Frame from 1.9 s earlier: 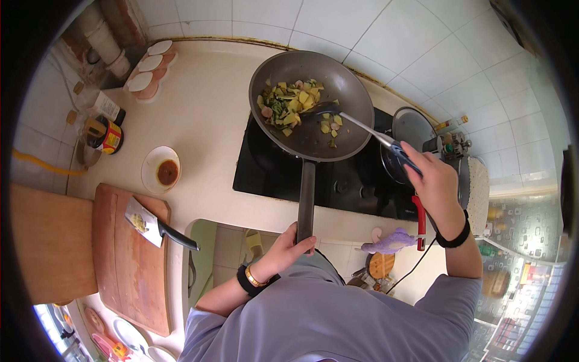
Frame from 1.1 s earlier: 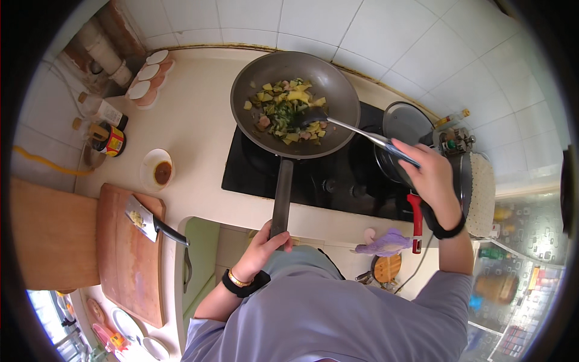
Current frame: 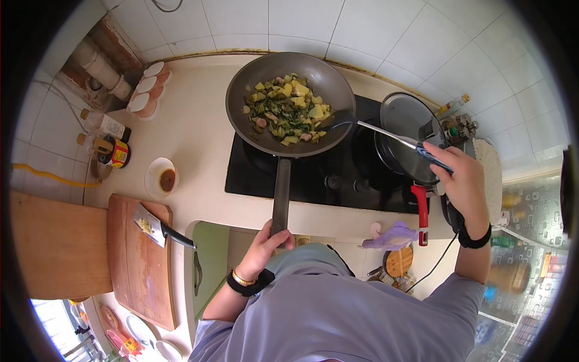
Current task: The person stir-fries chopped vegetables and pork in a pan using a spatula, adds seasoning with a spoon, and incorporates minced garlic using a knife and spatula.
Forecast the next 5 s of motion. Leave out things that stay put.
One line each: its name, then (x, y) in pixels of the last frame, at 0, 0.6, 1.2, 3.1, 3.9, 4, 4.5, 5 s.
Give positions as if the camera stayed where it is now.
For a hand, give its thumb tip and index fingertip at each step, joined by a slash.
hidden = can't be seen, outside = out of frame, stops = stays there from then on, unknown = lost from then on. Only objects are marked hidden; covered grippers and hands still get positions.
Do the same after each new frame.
black spatula with steel shaft and blue handle: (385, 132) (360, 122) (374, 117) (333, 82) (359, 107) (382, 113) (357, 100) (384, 125)
chopped vegetables and pork: (287, 110) (283, 109) (278, 109) (268, 113) (279, 114) (283, 110) (278, 106) (284, 109)
right hand: (430, 165)/(424, 142) (402, 151)/(399, 132) (416, 103)/(429, 121) (398, 77)/(398, 70) (433, 111)/(420, 88) (456, 130)/(448, 106) (407, 131)/(407, 112) (438, 156)/(433, 134)

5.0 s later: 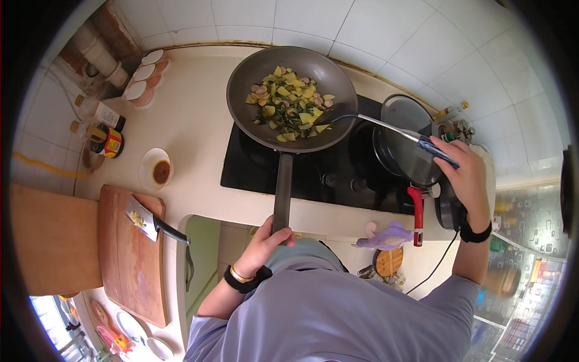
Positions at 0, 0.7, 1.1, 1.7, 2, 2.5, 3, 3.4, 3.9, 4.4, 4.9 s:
black spatula with steel shaft and blue handle: (387, 126) (352, 109) (349, 113) (372, 124) (389, 138) (360, 114) (388, 101) (371, 93) (369, 86) (320, 98) (313, 97)
right hand: (438, 160)/(435, 138) (401, 132)/(393, 112) (396, 135)/(392, 117) (430, 150)/(422, 132) (450, 158)/(446, 135) (421, 109)/(420, 102) (442, 112)/(434, 94) (424, 99)/(415, 83) (419, 91)/(412, 76) (366, 125)/(358, 109) (355, 131)/(350, 114)

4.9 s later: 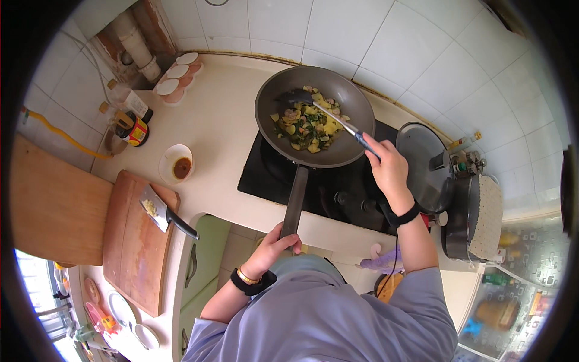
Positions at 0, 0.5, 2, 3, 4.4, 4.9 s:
black spatula with steel shaft and blue handle: (333, 117) (336, 116) (334, 126) (342, 129) (377, 123) (371, 126)
right hand: (369, 152)/(365, 136) (366, 161)/(360, 142) (367, 164)/(365, 147) (379, 170)/(377, 151) (393, 171)/(398, 155) (390, 171)/(395, 158)

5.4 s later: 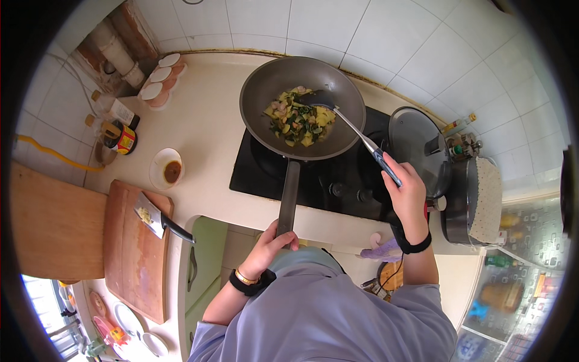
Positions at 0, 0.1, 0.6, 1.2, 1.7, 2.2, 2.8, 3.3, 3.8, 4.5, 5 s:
black spatula with steel shaft and blue handle: (355, 129) (356, 140) (345, 122) (343, 135) (327, 129) (374, 158) (357, 140) (374, 151) (368, 143) (372, 142) (348, 137)
right hand: (386, 173)/(388, 154) (391, 180)/(391, 161) (381, 164)/(381, 144) (378, 176)/(376, 158) (367, 170)/(364, 152) (408, 200)/(407, 179) (391, 182)/(391, 162) (411, 189)/(410, 169) (403, 186)/(403, 168) (403, 185)/(405, 167) (380, 181)/(380, 163)

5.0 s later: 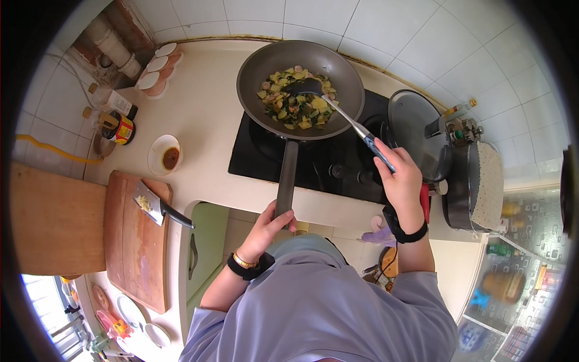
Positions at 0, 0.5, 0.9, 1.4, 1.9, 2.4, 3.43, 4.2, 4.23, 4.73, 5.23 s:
black spatula with steel shaft and blue handle: (346, 117) (349, 118) (337, 108) (349, 120) (350, 120) (337, 120) (362, 127) (386, 112) (389, 110) (369, 87) (378, 85)
cleaver with black handle: (158, 206) (158, 206) (158, 206) (158, 206) (158, 206) (158, 206) (157, 208) (226, 116) (236, 108) (275, 77) (252, 60)
minced garlic: (142, 202) (142, 202) (142, 202) (142, 202) (142, 202) (142, 202) (143, 203) (239, 92) (252, 88) (302, 79) (322, 93)
left hand: (289, 213)/(292, 214) (289, 212)/(293, 213) (289, 211)/(293, 213) (292, 211)/(295, 213) (256, 213)/(279, 214) (248, 219)/(267, 218) (175, 208)/(184, 209) (197, 152)/(205, 164) (202, 140)/(210, 154) (236, 74)/(233, 93) (215, 57)/(211, 70)
right hand: (379, 161)/(379, 142) (380, 162)/(382, 144) (379, 134)/(371, 135) (399, 133)/(390, 144) (396, 165)/(394, 145) (379, 164)/(377, 145) (384, 174)/(390, 157) (421, 177)/(427, 156) (423, 175)/(429, 152) (426, 134)/(423, 111) (433, 122)/(428, 102)

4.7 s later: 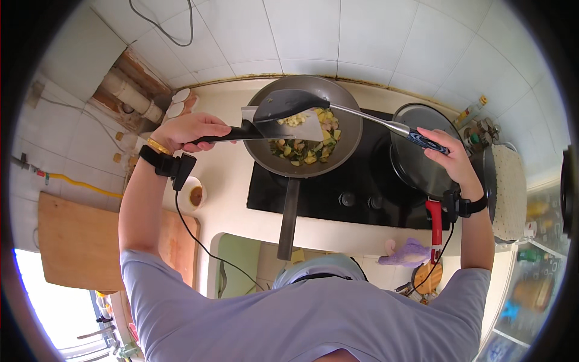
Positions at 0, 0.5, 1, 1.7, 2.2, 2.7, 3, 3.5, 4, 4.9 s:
black spatula with steel shaft and blue handle: (360, 114) (372, 109) (379, 111) (383, 114) (374, 122) (371, 132) (359, 136) (353, 154) (332, 138) (349, 115)
cleaver with black handle: (261, 128) (242, 111) (236, 109) (234, 104) (227, 102) (166, 204) (168, 266) (170, 257) (173, 249) (167, 243)
minced garlic: (294, 119) (318, 127) (318, 127) (318, 127) (321, 138) hidden hidden hidden hidden hidden
chopped vegetables and pork: (306, 140) (306, 140) (306, 140) (306, 140) (300, 134) (292, 140) (292, 140) (271, 148) (285, 132) (292, 123)
left hand: (229, 129)/(231, 145) (211, 114)/(211, 125) (208, 117)/(206, 125) (204, 116)/(199, 124) (203, 116)/(194, 126) (190, 213)/(204, 218) (196, 262)/(206, 265) (185, 255)/(189, 258) (197, 252)/(190, 257) (303, 250)/(309, 249)
right hand: (427, 153)/(419, 129) (435, 136)/(426, 116) (437, 143)/(430, 123) (441, 151)/(434, 132) (436, 154)/(428, 136) (433, 168)/(426, 149) (420, 172)/(413, 154) (422, 187)/(415, 164) (380, 163)/(375, 146) (390, 112)/(393, 128)

